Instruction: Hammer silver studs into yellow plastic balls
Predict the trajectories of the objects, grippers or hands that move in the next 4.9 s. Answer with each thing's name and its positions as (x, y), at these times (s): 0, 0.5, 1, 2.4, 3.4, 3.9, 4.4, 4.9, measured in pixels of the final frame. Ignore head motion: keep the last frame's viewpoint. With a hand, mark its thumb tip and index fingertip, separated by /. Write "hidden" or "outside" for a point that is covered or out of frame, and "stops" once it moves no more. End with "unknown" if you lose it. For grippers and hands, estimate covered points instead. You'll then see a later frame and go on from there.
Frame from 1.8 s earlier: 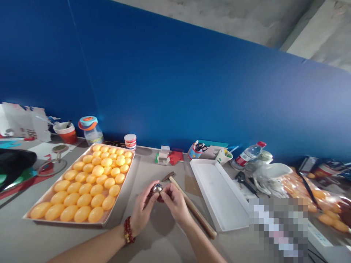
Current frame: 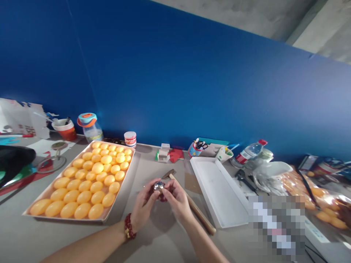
yellow ball with silver studs: (159, 186) (157, 187) (154, 182) (152, 179) (159, 190) stops
wooden-handled hammer: (189, 200) (187, 197) (184, 182) (178, 190) (175, 195) (174, 197) stops
left hand: (157, 191)/(159, 180) (158, 190)/(159, 182) (154, 183)/(155, 175) (152, 179)/(154, 174) (160, 193)/(164, 183) (159, 192)/(162, 181) (157, 192)/(160, 183) (155, 189)/(161, 182)
right hand: (164, 188)/(166, 190) (173, 183)/(174, 185) (182, 182)/(182, 184) (173, 189)/(175, 193) (163, 193)/(165, 187) (162, 194)/(164, 189) stops

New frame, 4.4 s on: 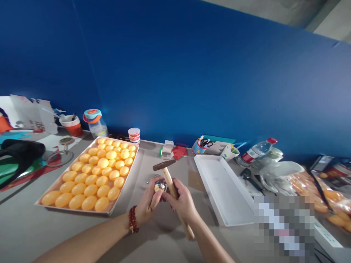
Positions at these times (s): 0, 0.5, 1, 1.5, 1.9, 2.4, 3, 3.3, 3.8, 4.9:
yellow ball with silver studs: (160, 187) (161, 186) (159, 182) (148, 172) (150, 174) (154, 179) (159, 180) stops
wooden-handled hammer: (175, 195) (176, 194) (183, 187) (194, 189) stops
left hand: (160, 188)/(164, 180) (158, 185)/(164, 178) (159, 180)/(163, 177) (146, 169)/(150, 167) (150, 171)/(152, 171) (154, 175)/(158, 173) (160, 178)/(162, 172) (163, 185)/(163, 173) stops
right hand: (162, 192)/(165, 187) (163, 191)/(165, 185) (176, 180)/(175, 178) (185, 182)/(183, 178) (169, 185)/(166, 184) (160, 190)/(159, 192) (168, 181)/(169, 182) (170, 184)/(170, 184) stops

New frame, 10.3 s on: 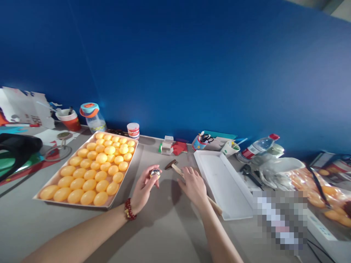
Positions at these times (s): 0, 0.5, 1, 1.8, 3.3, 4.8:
wooden-handled hammer: (194, 186) (184, 181) (177, 185) (177, 186) (183, 184) (183, 184)
right hand: (181, 178)/(180, 171) (177, 176)/(176, 175) (170, 181)/(170, 180) (169, 182)/(169, 182) (176, 178)/(174, 179) (174, 178)/(174, 180)

